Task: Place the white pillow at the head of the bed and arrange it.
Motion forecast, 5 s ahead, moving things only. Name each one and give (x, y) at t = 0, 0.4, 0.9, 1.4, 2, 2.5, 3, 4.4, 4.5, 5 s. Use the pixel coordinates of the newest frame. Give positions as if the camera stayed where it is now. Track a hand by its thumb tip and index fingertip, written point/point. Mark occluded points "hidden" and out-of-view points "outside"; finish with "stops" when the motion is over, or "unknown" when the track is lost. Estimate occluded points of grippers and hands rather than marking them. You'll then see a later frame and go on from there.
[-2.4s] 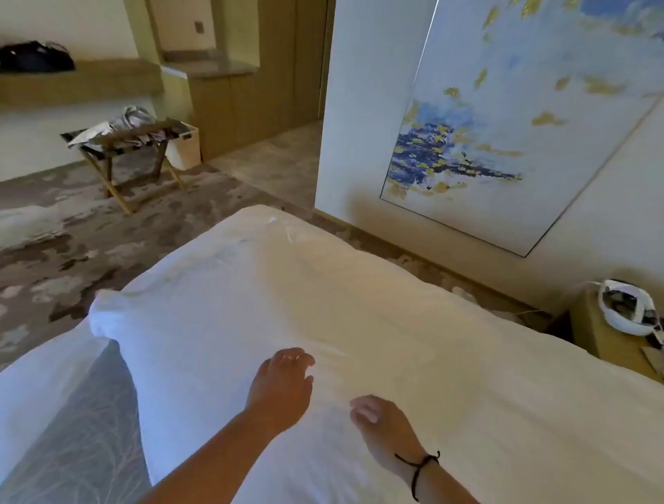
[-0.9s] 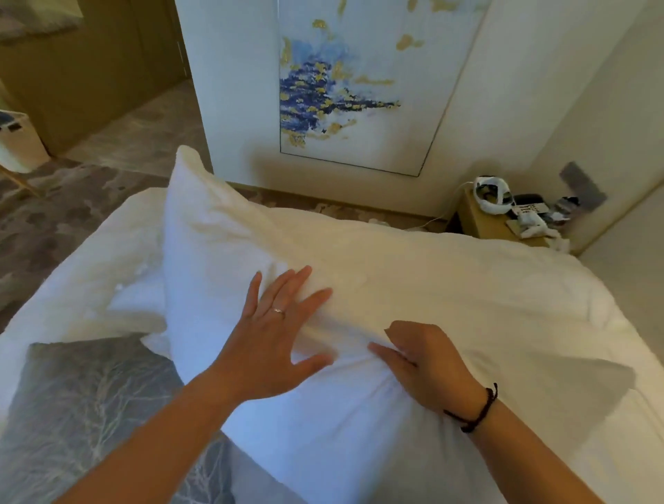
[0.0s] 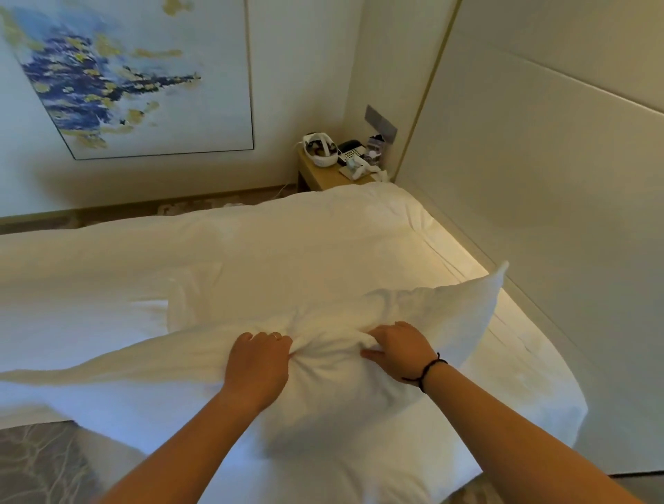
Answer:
large white pillow: (301, 385) (329, 328) (455, 268) (474, 295) (461, 272) stops
smaller white pillow: (93, 327) (93, 327) (93, 327) (93, 327) (93, 327) (93, 327) (93, 327) (172, 393) (216, 386) (301, 347)
left hand: (275, 350)/(282, 352) (348, 250)/(351, 249) (521, 167)/(516, 165) (530, 265)/(513, 245) (415, 288)/(409, 285) (193, 398)/(189, 391) (49, 478)/(12, 473) (208, 424)/(208, 384) (245, 416)/(253, 385) (334, 333)/(336, 331)
right hand: (359, 347)/(365, 340) (429, 272)/(448, 288) (561, 202)/(559, 216) (563, 237)/(565, 237) (449, 280)/(445, 277) (250, 364)/(239, 351) (140, 409)/(125, 380) (269, 388)/(282, 381) (309, 384)/(325, 375) (404, 338)/(388, 326)

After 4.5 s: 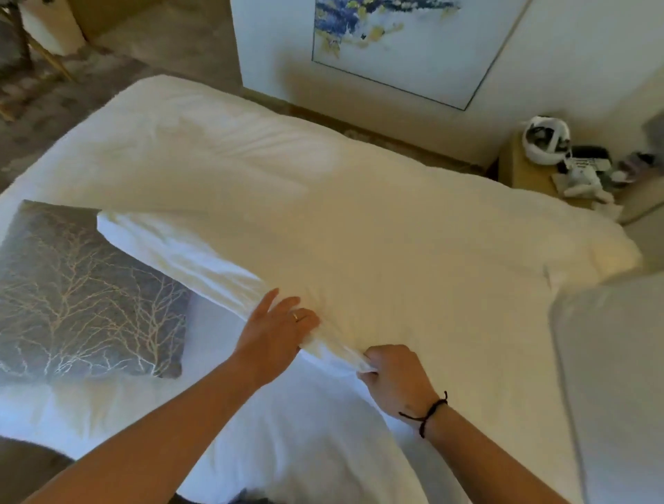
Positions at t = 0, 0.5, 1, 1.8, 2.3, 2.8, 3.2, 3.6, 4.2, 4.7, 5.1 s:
smaller white pillow: (285, 301) (362, 320) (367, 327) (364, 327) (381, 320) (567, 384) (551, 384) (565, 377) (556, 374) (551, 376) (578, 384)
left hand: (289, 345)/(312, 325) (420, 341)/(423, 341) (437, 338)/(423, 330) (391, 327)/(393, 304) (422, 286)/(422, 286) outside (656, 481)/(630, 413) outside outside outside (493, 436)/(499, 410)
right hand: (360, 368)/(380, 375) (503, 417)/(491, 386) (494, 412)/(498, 409) (460, 372)/(464, 369) (503, 374)/(522, 410) outside outside outside outside outside (521, 493)/(528, 486)

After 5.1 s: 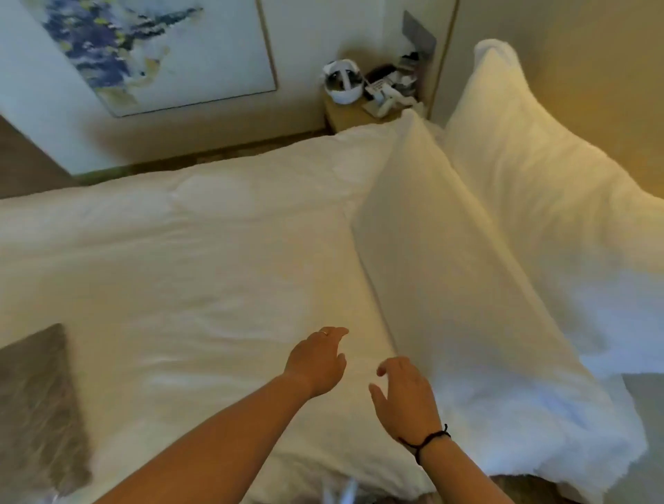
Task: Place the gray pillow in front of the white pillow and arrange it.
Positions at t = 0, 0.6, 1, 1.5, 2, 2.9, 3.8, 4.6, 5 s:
large white pillow: (571, 213) (571, 213) (571, 213) (571, 213) (571, 213) (571, 213) (571, 213) (599, 244) (590, 242)
gray cushion with branch pattern: (31, 416) (31, 416) (31, 416) outside (61, 382) (394, 251) (449, 159) stops
left hand: (342, 351)/(345, 327) (58, 503)/(53, 488) outside outside (115, 407)/(52, 372) (446, 321)/(412, 276) (558, 310)/(551, 279) (611, 203)/(654, 177) (620, 173)/(615, 178)
right hand: (371, 381)/(377, 372) (119, 460)/(126, 444) (52, 471)/(85, 449) (32, 455)/(35, 459) (96, 352)/(106, 351) (462, 275)/(484, 293) outside/(658, 323) outside outside

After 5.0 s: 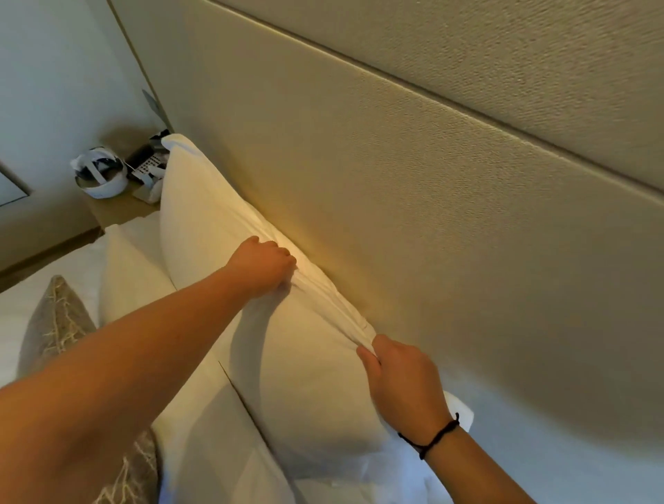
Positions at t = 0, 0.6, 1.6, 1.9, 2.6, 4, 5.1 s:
large white pillow: (290, 338) (267, 323) (242, 273) (241, 276) (245, 277) (284, 319) (298, 310)
smaller white pillow: (192, 390) (192, 390) (192, 390) (192, 390) (192, 390) (192, 390) (216, 370)
left hand: (283, 266)/(289, 266) (269, 242)/(278, 239) (234, 194)/(239, 193) (192, 163)/(188, 153) (165, 155)/(148, 155) (227, 209)/(230, 211) (136, 328)/(139, 330)
right hand: (360, 347)/(374, 365) (300, 302)/(319, 294) (245, 221)/(256, 210) (222, 216)/(228, 201) (225, 201)/(219, 203) (347, 285)/(341, 295) (179, 402)/(192, 418)

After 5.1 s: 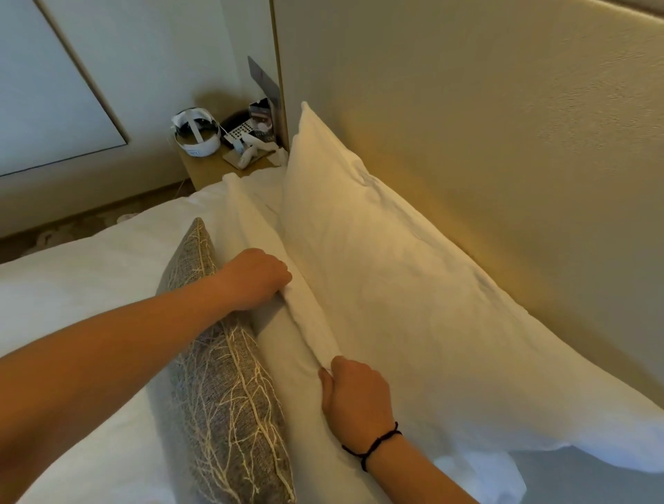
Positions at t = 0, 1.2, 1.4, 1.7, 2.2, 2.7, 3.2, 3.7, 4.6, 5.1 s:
smaller white pillow: (290, 338) (322, 386) (327, 377) (328, 378) (296, 361) (282, 340) (282, 329) (295, 321) (328, 307) (328, 307)
gray cushion with branch pattern: (218, 390) (218, 390) (218, 390) (218, 390) (218, 390) (218, 390) (218, 390) (218, 390) (221, 374) (252, 352)
left hand: (271, 283)/(272, 285) (334, 322)/(335, 322) (343, 306)/(341, 310) (343, 315)/(345, 320) (306, 279)/(309, 278) (272, 231)/(265, 226) (270, 218)/(268, 213) (277, 259)/(282, 256) (159, 396)/(151, 387) (210, 346)/(225, 341)
right hand: (322, 362)/(335, 380) (395, 433)/(404, 400) (417, 438)/(440, 458) (424, 435)/(429, 443) (339, 353)/(334, 343) (330, 298)/(317, 292) (323, 316)/(316, 320) (261, 339)/(281, 311) (238, 379)/(212, 366) (273, 355)/(249, 347)

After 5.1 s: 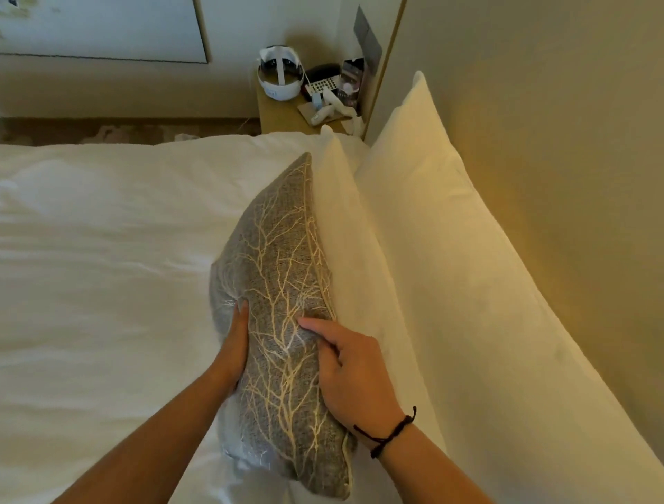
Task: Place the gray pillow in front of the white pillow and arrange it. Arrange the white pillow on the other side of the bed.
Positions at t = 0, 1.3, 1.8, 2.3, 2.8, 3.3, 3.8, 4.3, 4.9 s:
large white pillow: (477, 307) (477, 307) (477, 307) (480, 356) (525, 410) outside hidden hidden hidden
smaller white pillow: (368, 296) (361, 349) (364, 387) (381, 400) (381, 400) (381, 400) hidden hidden hidden
gray cushion with branch pattern: (280, 317) (267, 295) (267, 295) (267, 295) (267, 295) (267, 295) hidden hidden hidden
left hand: (248, 299)/(259, 297) (360, 431)/(347, 364) (365, 434)/(353, 377) outside/(357, 446) outside/(402, 496) outside outside unknown
right hand: (321, 338)/(298, 320) outside outside outside outside outside unknown

